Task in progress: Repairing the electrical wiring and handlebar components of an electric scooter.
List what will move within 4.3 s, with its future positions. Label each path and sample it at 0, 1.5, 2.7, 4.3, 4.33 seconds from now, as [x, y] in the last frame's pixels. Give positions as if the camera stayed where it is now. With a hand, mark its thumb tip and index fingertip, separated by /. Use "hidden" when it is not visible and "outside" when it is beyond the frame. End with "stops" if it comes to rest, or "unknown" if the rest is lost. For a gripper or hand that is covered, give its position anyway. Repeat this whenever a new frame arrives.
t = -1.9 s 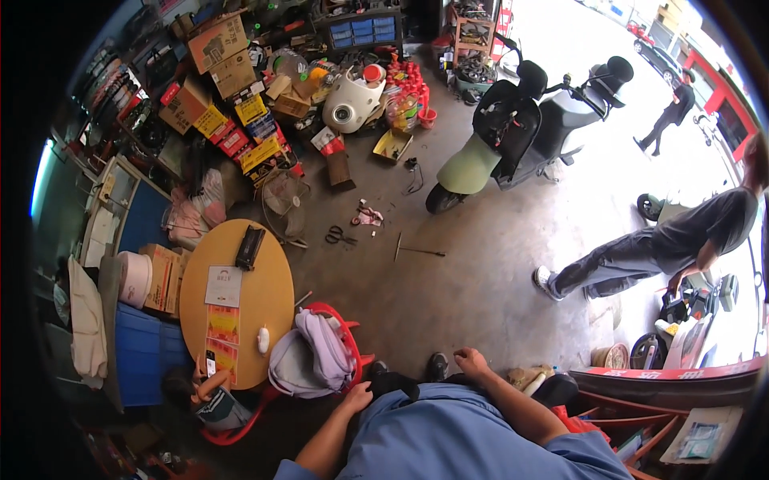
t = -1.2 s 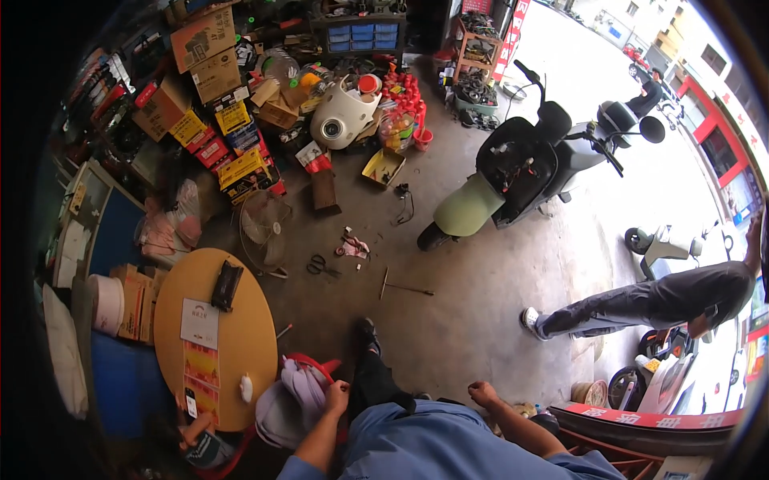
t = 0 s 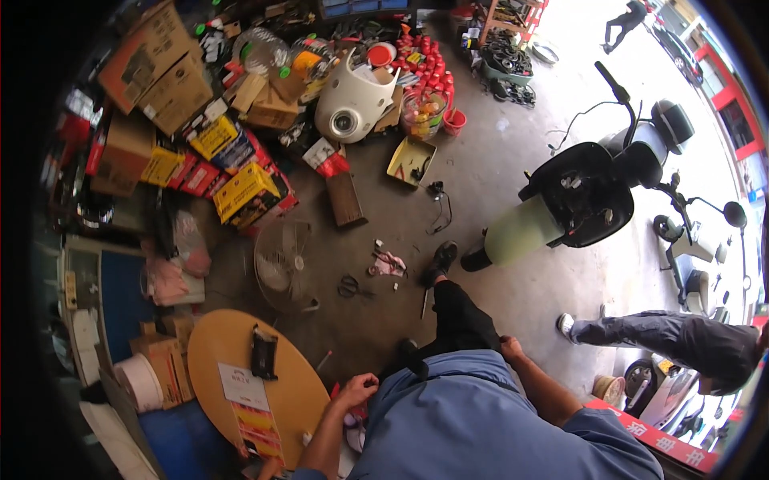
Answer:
left hand: [378, 385]/[378, 383] [532, 67]/[530, 70] [562, 63]/[561, 66] [649, 117]/[648, 118] [649, 119]/[647, 120]
right hand: [495, 342]/[496, 341] [503, 165]/[499, 173] [548, 112]/[543, 116] [625, 128]/[622, 128] [626, 131]/[623, 131]

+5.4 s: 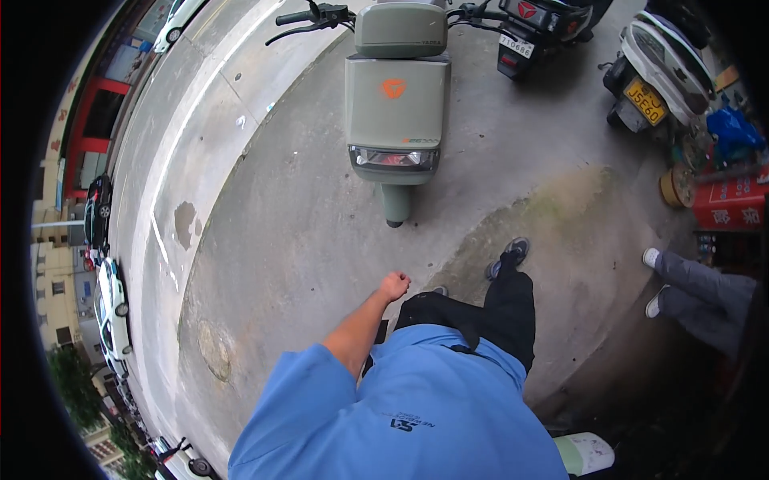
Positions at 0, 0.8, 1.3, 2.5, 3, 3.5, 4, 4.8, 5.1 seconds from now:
grey-beige electric scooter with brown seat: [398, 84] [398, 84] [404, 66] [405, 72] [401, 74] [409, 70] [404, 74] [400, 85] [379, 98]
left hand: [408, 282]/[408, 284] [523, 112]/[522, 112] [496, 22]/[495, 25] [504, 30]/[511, 32] [497, 26]/[505, 30] [500, 38]/[507, 41] [502, 38]/[508, 41] [493, 33]/[499, 41] [459, 24]/[469, 29]
right hand: [510, 387]/[507, 387] [596, 180]/[592, 182] [592, 99]/[589, 100] [473, 9]/[469, 17] [459, 9]/[457, 18] [474, 21]/[473, 26] [395, 16]/[388, 20] [304, 32]/[289, 39] [275, 49]/[258, 58]

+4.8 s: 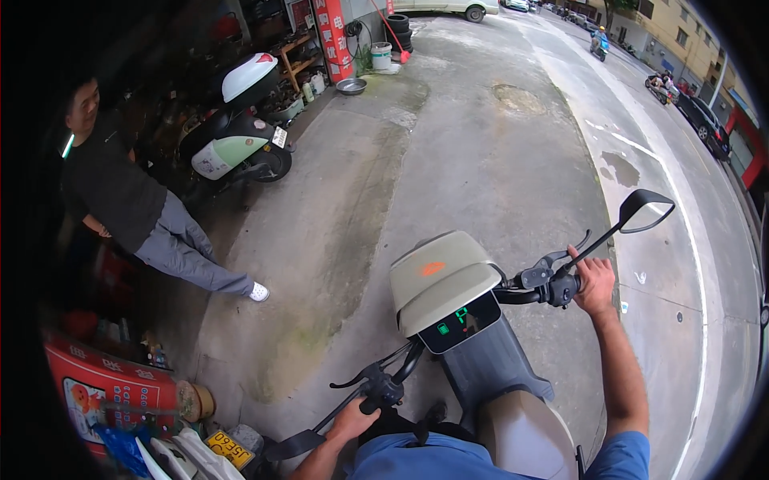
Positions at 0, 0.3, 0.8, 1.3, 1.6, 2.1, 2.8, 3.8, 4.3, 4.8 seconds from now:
grey-beige electric scooter with brown seat: [481, 348] [479, 323] [483, 307] [476, 293] [478, 285] [476, 260] [473, 184] [473, 104] [480, 83] [478, 68]
left hand: [381, 408]/[374, 404] [415, 385]/[403, 386] [419, 350]/[410, 349] [394, 302]/[388, 298] [388, 267]/[384, 258] [396, 222]/[391, 216] [406, 129]/[403, 124] [433, 64]/[432, 62] [445, 49]/[444, 48] [452, 44]/[449, 43]
right hand: [579, 280]/[574, 246] [599, 256]/[601, 231] [599, 240]/[602, 219] [592, 245]/[596, 218] [582, 245]/[589, 220] [569, 235]/[581, 215] [552, 165]/[561, 149] [535, 95]/[542, 85] [535, 74]/[540, 65] [529, 50]/[529, 43]

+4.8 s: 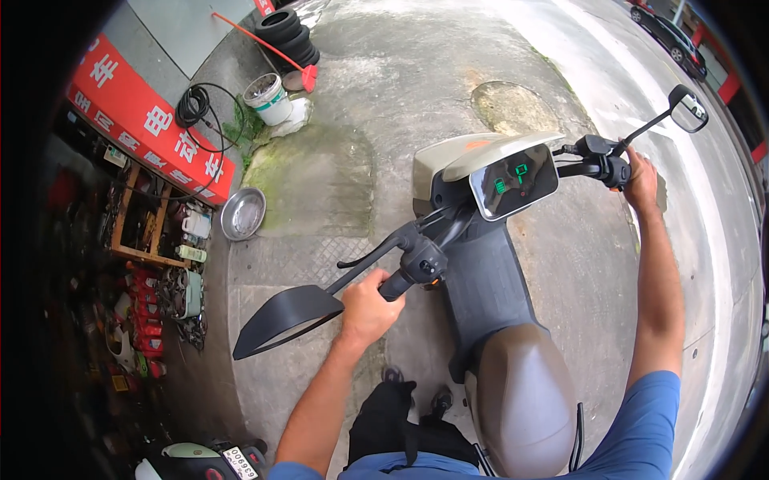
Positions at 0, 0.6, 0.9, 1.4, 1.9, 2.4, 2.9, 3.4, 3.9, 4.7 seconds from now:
grey-beige electric scooter with brown seat: [490, 276] [457, 202] [444, 165] [427, 118] [414, 101] [408, 103] [412, 109] [412, 111] [407, 108] [407, 108]
left hand: [402, 291]/[391, 284] [360, 132]/[353, 129] [341, 76]/[338, 73] [334, 43]/[330, 39] [327, 40]/[322, 38] [321, 48]/[316, 47] [343, 54]/[336, 54] [340, 58]/[331, 53] [285, 186]/[284, 190] [255, 255]/[258, 258]
right hand: [625, 172]/[626, 145] [553, 77]/[550, 51] [521, 43]/[518, 27] [478, 10]/outside outside outside [437, 82]/[447, 75] [438, 119]/[452, 110] [450, 129]/[462, 120] [340, 159]/[345, 157]

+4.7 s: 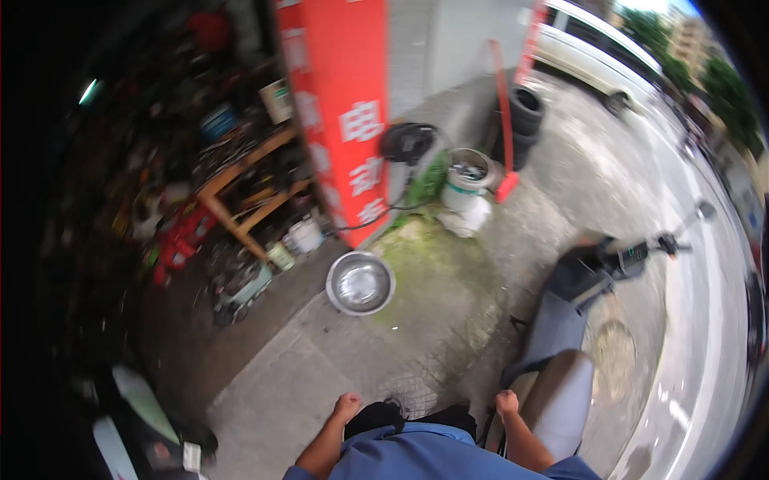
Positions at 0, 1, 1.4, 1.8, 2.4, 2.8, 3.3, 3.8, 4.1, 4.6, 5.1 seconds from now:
left hand: [361, 401]/[360, 400] [226, 417]/[231, 417] [166, 373]/[167, 370] [120, 278]/[121, 279] [144, 228]/[145, 232] [175, 150]/[175, 153] [190, 125]/[193, 127] [177, 139]/[178, 142] [177, 133]/[178, 130] [182, 138]/[183, 138] [179, 129]/[181, 130]
right hand: [497, 396]/[501, 393] [223, 299]/[226, 299] [199, 282]/[202, 281] [184, 245]/[184, 244] [176, 96]/[179, 91] [181, 94]/[185, 89] stops

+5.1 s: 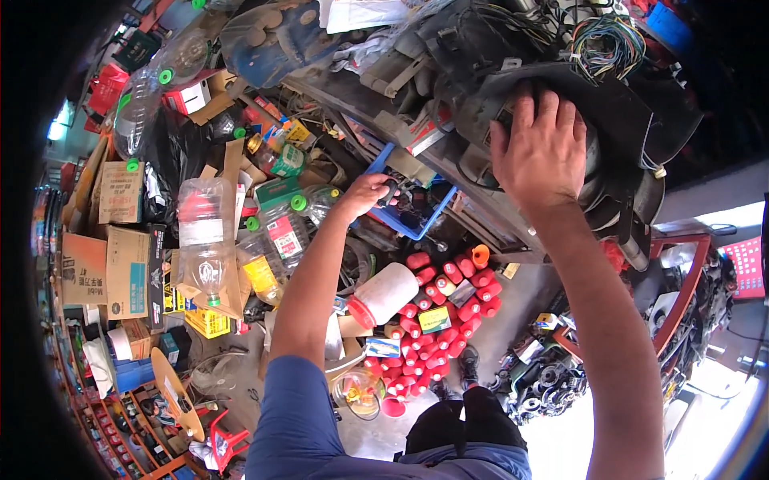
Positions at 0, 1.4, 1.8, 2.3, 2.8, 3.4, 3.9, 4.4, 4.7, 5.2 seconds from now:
small black key fob: [389, 191] [397, 191] [397, 195] [402, 254] [487, 397] outside outside outside stops
left hand: [387, 189]/[395, 188] [392, 189]/[404, 180] [397, 190]/[404, 183] [398, 245]/[406, 236] [451, 398]/[458, 381] outside outside outside stops

